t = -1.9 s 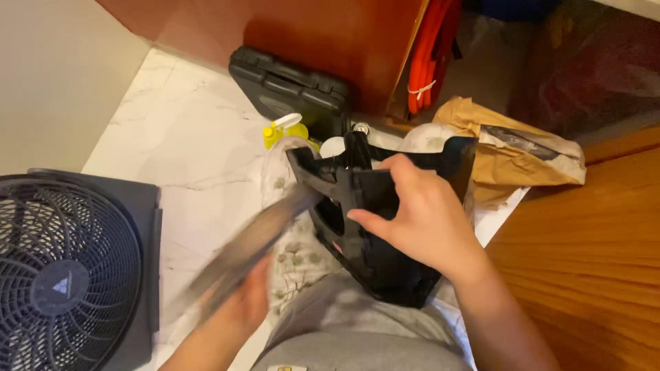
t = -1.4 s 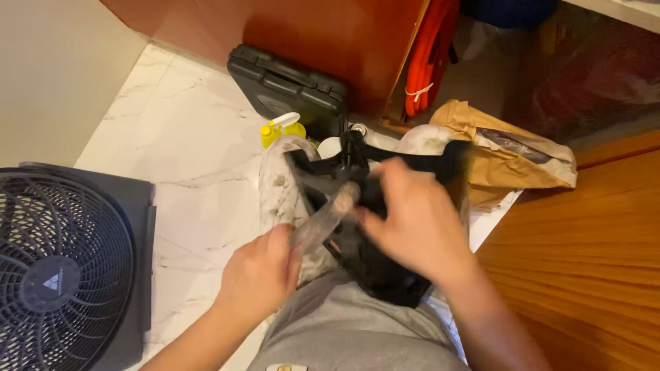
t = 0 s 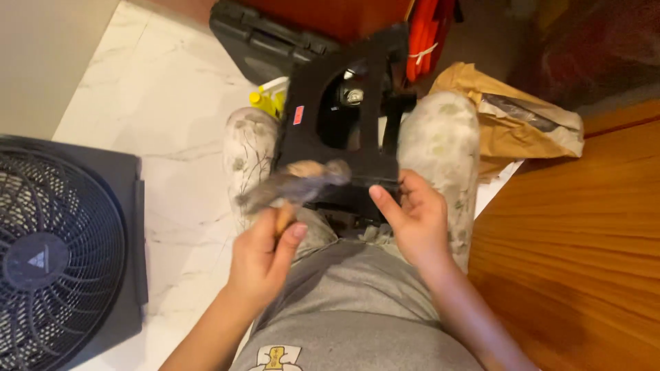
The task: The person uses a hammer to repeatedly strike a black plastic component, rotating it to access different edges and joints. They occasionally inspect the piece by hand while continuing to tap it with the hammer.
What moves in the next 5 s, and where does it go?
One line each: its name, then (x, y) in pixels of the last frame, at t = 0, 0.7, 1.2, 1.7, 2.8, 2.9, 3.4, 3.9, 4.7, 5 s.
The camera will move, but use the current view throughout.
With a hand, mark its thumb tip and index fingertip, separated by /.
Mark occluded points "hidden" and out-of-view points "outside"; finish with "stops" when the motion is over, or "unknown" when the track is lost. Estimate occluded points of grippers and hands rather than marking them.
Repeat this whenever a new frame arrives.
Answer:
claw hammer with wooden handle: (287, 204) (253, 238) (286, 226) (290, 259) (308, 265) (326, 225) (299, 292) (251, 212) (298, 281) (319, 281)
black plastic folding step stool: (342, 129) (343, 128) (337, 127) (343, 130) (344, 123) (346, 126) (349, 126) (335, 143) (331, 141) (323, 140)
left hand: (295, 225)/(289, 224) (272, 248)/(266, 241) (293, 242)/(285, 225) (295, 262)/(282, 248) (318, 253)/(305, 239) (319, 254)/(306, 241) (305, 271)/(295, 260) (262, 235)/(262, 227) (290, 274)/(287, 269) (297, 285)/(299, 264)
right hand: (378, 191)/(379, 177) (369, 199)/(373, 183) (374, 180)/(374, 182) (383, 182)/(379, 183) (397, 185)/(396, 175) (407, 179)/(401, 170) (434, 168)/(418, 154) (359, 200)/(368, 177) (360, 222)/(367, 204) (365, 210)/(371, 191)

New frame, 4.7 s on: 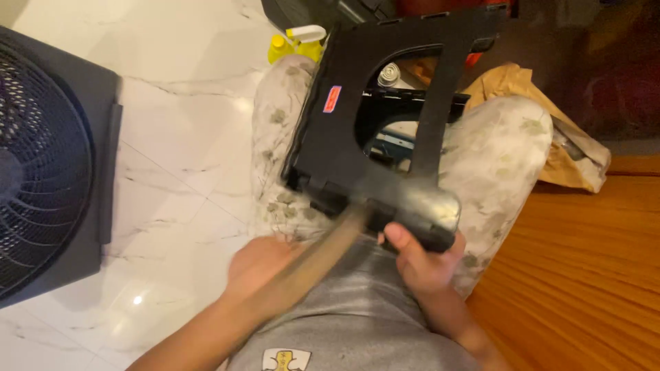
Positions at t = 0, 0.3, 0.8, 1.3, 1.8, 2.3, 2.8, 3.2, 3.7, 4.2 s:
claw hammer with wooden handle: (309, 268) (330, 272) (236, 283) (354, 210) (320, 267) (347, 135) (377, 139) (315, 154) (339, 237) (299, 301)
black plastic folding step stool: (390, 129) (386, 126) (395, 126) (387, 137) (383, 142) (400, 150) (398, 146) (409, 147) (391, 135) (396, 143)
left hand: (303, 259)/(299, 252) (306, 271)/(312, 249) (313, 243)/(301, 236) (313, 251)/(305, 244) (305, 256)/(294, 250) (375, 196)/(338, 179) (380, 196)/(350, 174) (323, 200)/(319, 184) (313, 262)/(306, 250) (309, 265)/(308, 251)
right hand: (398, 226)/(410, 209) (414, 217)/(423, 197) (448, 189)/(441, 177) (455, 198)/(447, 192) (428, 206)/(431, 195) (393, 238)/(414, 193) (394, 225)/(415, 198) (404, 229)/(432, 194) (398, 228)/(432, 196) (408, 229)/(436, 195)

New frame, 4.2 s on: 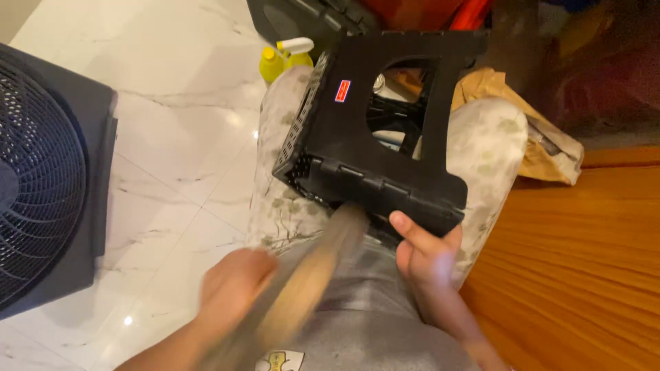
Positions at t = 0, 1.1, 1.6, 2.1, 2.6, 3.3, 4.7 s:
claw hammer with wooden handle: (294, 294) (177, 266) (297, 206) (277, 228) (235, 164) (269, 152) (346, 124)
black plastic folding step stool: (379, 136) (375, 139) (374, 140) (380, 151) (376, 158) (401, 161) (442, 128)
left hand: (302, 258)/(301, 245) (278, 246)/(277, 228) (278, 229)/(275, 212) (272, 250)/(275, 242) (302, 205)/(261, 176) (312, 198)/(281, 164) (385, 184)/(347, 127)
right hand: (396, 217)/(421, 183) (405, 213)/(429, 180) (393, 225)/(408, 205) (438, 263)/(389, 209) (443, 265)/(395, 210) (435, 217)/(406, 205) (397, 189)/(426, 164)

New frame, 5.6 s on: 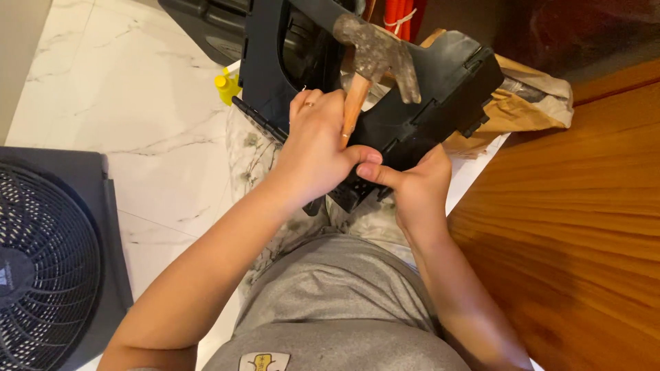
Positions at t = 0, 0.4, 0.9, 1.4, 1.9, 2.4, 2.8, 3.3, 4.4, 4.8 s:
claw hammer with wooden handle: (356, 103) (385, 113) (346, 119) (271, 161) (264, 173) (257, 166) (261, 148) (266, 147) (268, 164) (270, 164)
black plastic folding step stool: (366, 93) (368, 99) (385, 97) (352, 133) (356, 142) (355, 151) (350, 136) (351, 131) (358, 135) (350, 130)
left hand: (377, 158)/(350, 121) (390, 156)/(360, 129) (370, 175)/(343, 129) (327, 207)/(284, 170) (322, 210)/(281, 179) (300, 191)/(270, 168) (300, 167)/(270, 143) (315, 183)/(279, 139) (329, 186)/(275, 158) (332, 185)/(278, 158)
right hand: (359, 168)/(390, 127) (373, 163)/(413, 135) (365, 183)/(404, 134) (354, 159)/(337, 145) (315, 207)/(333, 158) (313, 183)/(339, 157) (343, 160)/(365, 119) (323, 174)/(333, 130) (337, 147)/(364, 130) (340, 143)/(370, 135)

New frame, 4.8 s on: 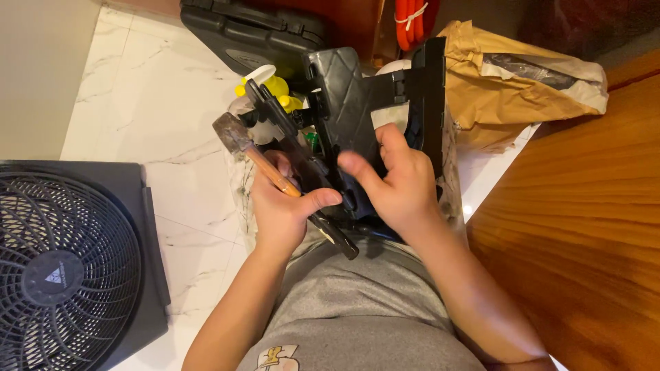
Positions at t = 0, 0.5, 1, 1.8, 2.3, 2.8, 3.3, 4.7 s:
claw hammer with wooden handle: (280, 180) (301, 177) (298, 180) (306, 164) (295, 179) (269, 185) (241, 196) (271, 184)
black plastic folding step stool: (356, 144) (345, 142) (341, 136) (321, 141) (337, 147) (351, 153) (335, 172) (383, 147)
left hand: (340, 199)/(288, 173) (356, 200)/(322, 156) (359, 209)/(319, 152) (362, 180)/(317, 165) (347, 193)/(306, 175) (309, 186)/(280, 174) (280, 204)/(256, 190) (292, 199)/(288, 199)
right hand: (346, 158)/(376, 148) (368, 136)/(380, 155) (371, 131)/(370, 154) (383, 129)/(381, 143) (370, 104)/(384, 103) (363, 132)/(361, 116) (382, 156)/(399, 88) (357, 126)/(382, 137)

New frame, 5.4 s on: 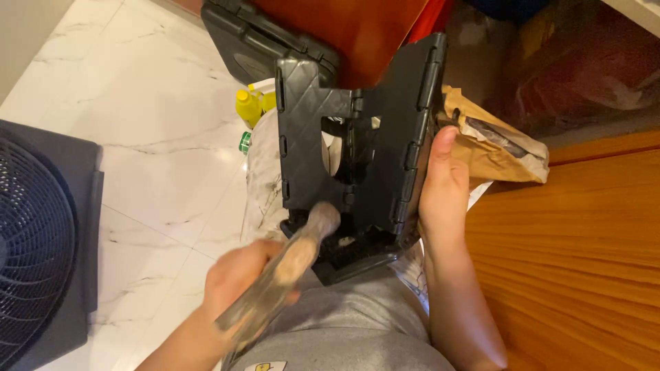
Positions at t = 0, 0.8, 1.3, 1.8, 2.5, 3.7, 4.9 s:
claw hammer with wooden handle: (276, 280) (275, 327) (310, 273) (238, 343) (248, 340) (199, 218) (295, 116)
black plastic folding step stool: (361, 160) (351, 163) (344, 158) (336, 152) (334, 160) (357, 175) (390, 199)
left hand: (292, 273)/(276, 245) (295, 289)/(282, 277) (285, 291)/(283, 272) (295, 280)/(287, 270) (291, 336)/(277, 325) (251, 208)/(218, 230) (339, 140)/(320, 100)
right hand: (452, 132)/(408, 163) (425, 138)/(414, 183) (420, 137)/(412, 186) (413, 132)/(406, 178) (419, 135)/(392, 171) (453, 142)/(419, 165) (474, 106)/(463, 110)

